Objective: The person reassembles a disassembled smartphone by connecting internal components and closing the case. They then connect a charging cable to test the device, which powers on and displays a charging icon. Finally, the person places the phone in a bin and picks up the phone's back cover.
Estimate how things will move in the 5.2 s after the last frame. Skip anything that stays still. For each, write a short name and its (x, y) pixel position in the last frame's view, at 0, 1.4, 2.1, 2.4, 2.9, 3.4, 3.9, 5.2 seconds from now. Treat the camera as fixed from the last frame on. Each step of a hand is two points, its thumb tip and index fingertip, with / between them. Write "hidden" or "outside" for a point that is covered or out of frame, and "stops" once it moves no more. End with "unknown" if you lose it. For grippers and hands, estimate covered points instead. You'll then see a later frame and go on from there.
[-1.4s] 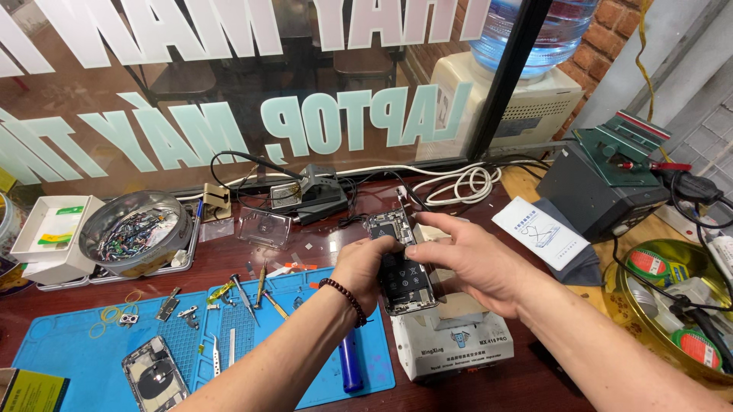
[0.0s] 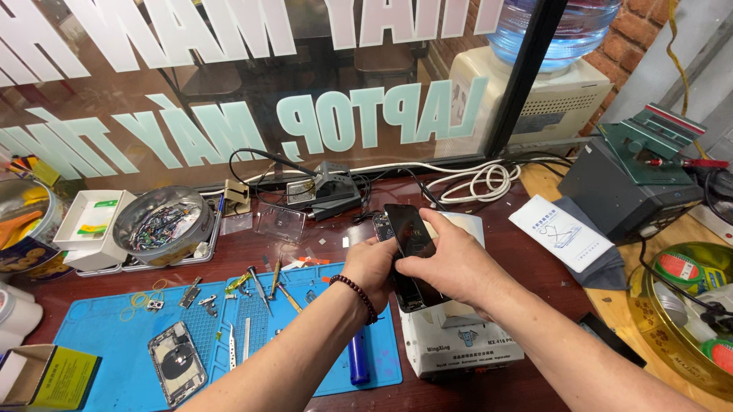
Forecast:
opened black smartphone: (410, 256) outside outside outside outside outside outside outside
left hand: (405, 233)/(407, 236) outside/(13, 266) outside outside outside outside outside outside
right hand: (398, 265)/(421, 209) outside/(1, 241) outside outside outside outside outside outside

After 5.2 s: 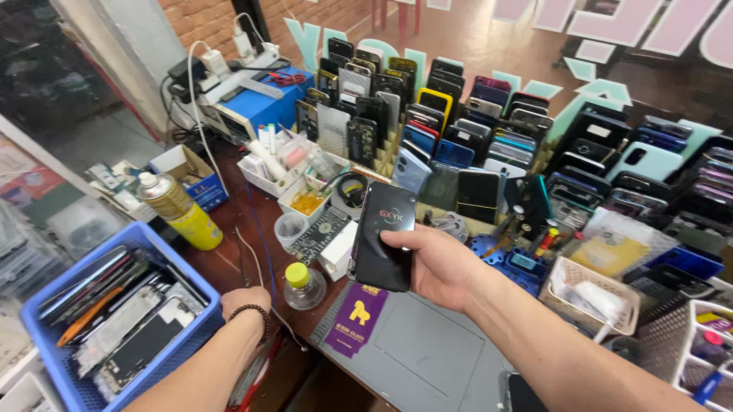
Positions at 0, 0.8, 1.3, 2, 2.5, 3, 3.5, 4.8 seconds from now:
opened black smartphone: (385, 237) (175, 165) (144, 177) (249, 120) (214, 90) (212, 86) (238, 89) (276, 150)
black charging cable: (254, 349) (175, 205) (165, 225) (203, 215) (199, 162) (203, 134) (230, 132) (243, 221)
left hand: (252, 285)/(244, 297) (161, 189)/(149, 187) (166, 132)/(197, 139) (251, 156)/(255, 170) (169, 94)/(183, 98) (206, 100)/(211, 98) (227, 101)/(229, 98) (241, 147)/(269, 171)
right hand: (387, 231)/(373, 228) (185, 157)/(159, 168) (142, 166)/(136, 175) (251, 113)/(241, 121) (215, 85)/(211, 93) (210, 79)/(209, 86) (236, 82)/(232, 90) (271, 146)/(266, 146)

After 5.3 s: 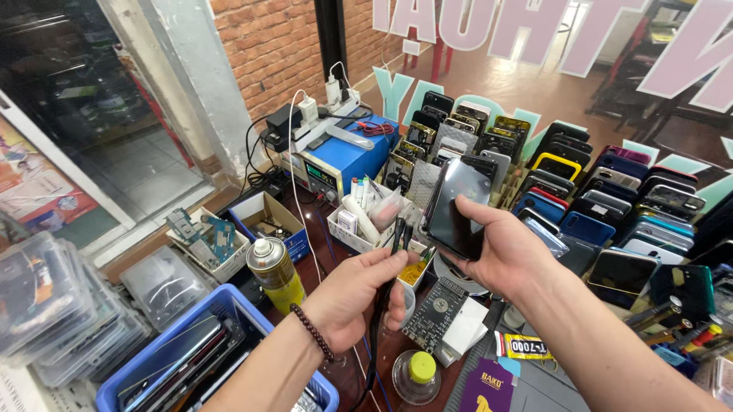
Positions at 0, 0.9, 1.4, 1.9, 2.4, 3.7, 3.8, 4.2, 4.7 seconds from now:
opened black smartphone: (457, 208) (444, 212) (446, 209) (442, 209) (441, 213) (400, 241) (400, 244) (395, 257) (388, 263)
black charging cable: (376, 326) (372, 352) (367, 353) (359, 354) (369, 356) (417, 356) (417, 356) (409, 363) (413, 372)
left hand: (401, 257)/(413, 268) (414, 271)/(418, 262) (408, 271)/(413, 258) (403, 272)/(409, 256) (406, 274)/(409, 267) (378, 224)/(406, 224) (377, 224)/(408, 225) (373, 232)/(397, 237) (379, 252)/(382, 248)
right hand: (462, 200)/(450, 202) (453, 197)/(440, 196) (450, 195)/(435, 196) (446, 198)/(430, 200) (443, 203)/(429, 200) (379, 266)/(420, 204) (379, 264)/(423, 204) (405, 245)/(405, 228) (401, 253)/(394, 231)

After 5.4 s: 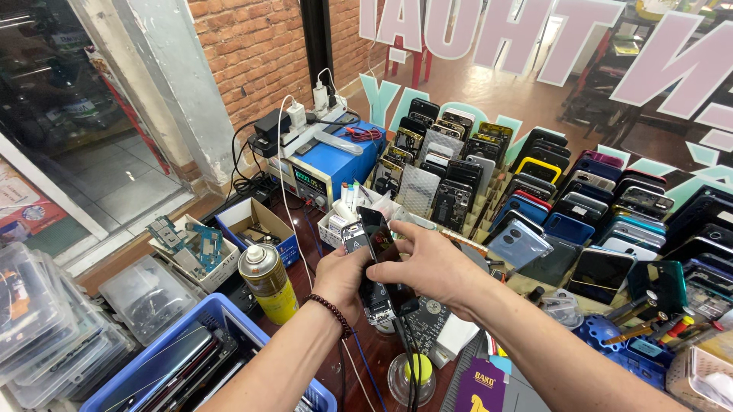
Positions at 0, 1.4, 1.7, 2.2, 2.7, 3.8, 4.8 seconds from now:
opened black smartphone: (381, 265) (349, 308) (373, 331) (389, 365) (356, 354) (332, 344) (342, 331)
black charging cable: (413, 375) outside outside outside outside outside outside
left hand: (377, 247)/(376, 240) (348, 286)/(350, 285) (372, 306)/(375, 303) (382, 340)/(383, 332) (347, 333)/(355, 327) (323, 324)/(331, 314) (295, 306)/(335, 306)
right hand: (374, 275)/(382, 229) (342, 320)/(346, 279) (371, 353)/(374, 297) (388, 383)/(395, 313) (381, 347)/(363, 320) (329, 375)/(351, 292) (339, 390)/(364, 302)

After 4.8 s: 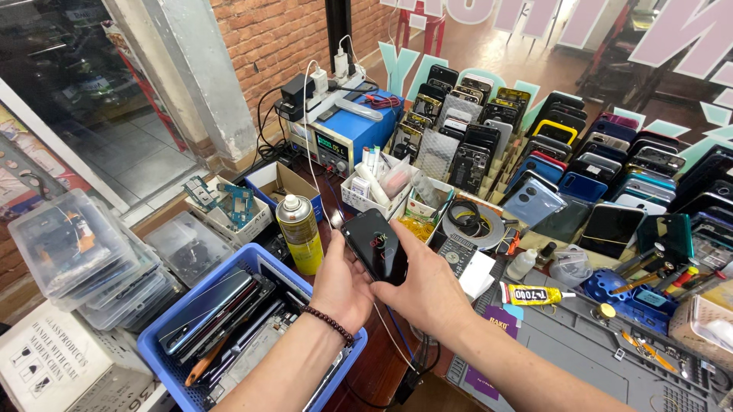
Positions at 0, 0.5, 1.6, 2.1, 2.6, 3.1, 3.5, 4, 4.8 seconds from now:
opened black smartphone: (377, 247) (376, 244) (382, 258) (383, 261) (381, 263) (384, 271) (378, 279) (371, 279) (376, 266)
black charging cable: (425, 353) (420, 347) (428, 355) (428, 358) (428, 356) (433, 365) (428, 371) (422, 373) (429, 362)
left hand: (334, 228)/(368, 230) (328, 225)/(380, 232) (365, 250)/(377, 245) (377, 262)/(381, 245) (374, 260)/(378, 243) (380, 264)/(384, 250) (379, 261)/(381, 254) (372, 260)/(373, 255) (354, 244)/(369, 241)
right hand: (377, 288)/(397, 220) (373, 283)/(394, 207) (385, 278)/(401, 209) (389, 270)/(401, 212) (399, 257)/(401, 213) (406, 268)/(409, 221) (397, 282)/(402, 228) (387, 283)/(394, 231) (377, 285)/(397, 216)

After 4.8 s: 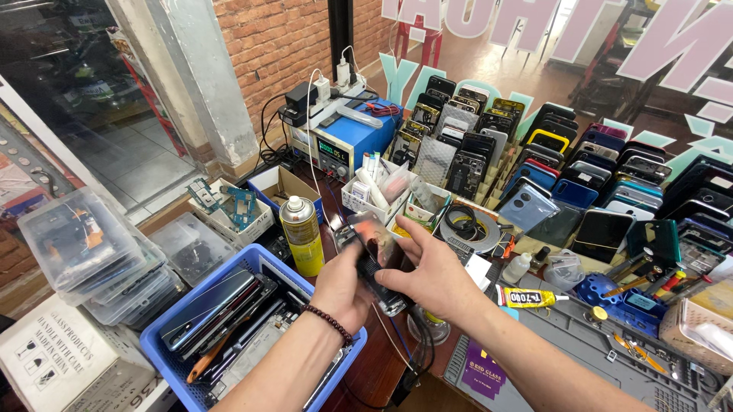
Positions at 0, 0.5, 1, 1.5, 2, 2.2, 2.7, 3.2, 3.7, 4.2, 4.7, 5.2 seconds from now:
opened black smartphone: (377, 262) (384, 246) (387, 248) (391, 258) (397, 258) (400, 255) (407, 246) (392, 241) (393, 248) (399, 251) (400, 256) (404, 255)
black charging cable: (426, 353) (429, 354) (431, 354) (435, 350) (438, 345) (440, 343) (444, 340) (436, 335) (438, 344) (442, 352) (432, 350) (434, 349)
left hand: (355, 242)/(369, 239) (347, 229)/(385, 225) (372, 241)/(398, 239) (347, 231)/(405, 244) (370, 233)/(395, 238) (381, 235)/(396, 237) (361, 227)/(395, 233) (370, 231)/(398, 236) (378, 240)/(409, 246) (381, 241)/(408, 250) (367, 237)/(404, 252) (374, 240)/(411, 252)
right hand: (377, 278)/(396, 215) (381, 284)/(408, 217) (385, 288)/(408, 221) (392, 281)/(406, 222) (405, 268)/(403, 226) (407, 265)/(402, 223) (413, 254)/(407, 215) (398, 258)/(406, 208) (394, 271)/(411, 212) (399, 269)/(415, 217) (429, 250)/(416, 232) (430, 243)/(413, 227)

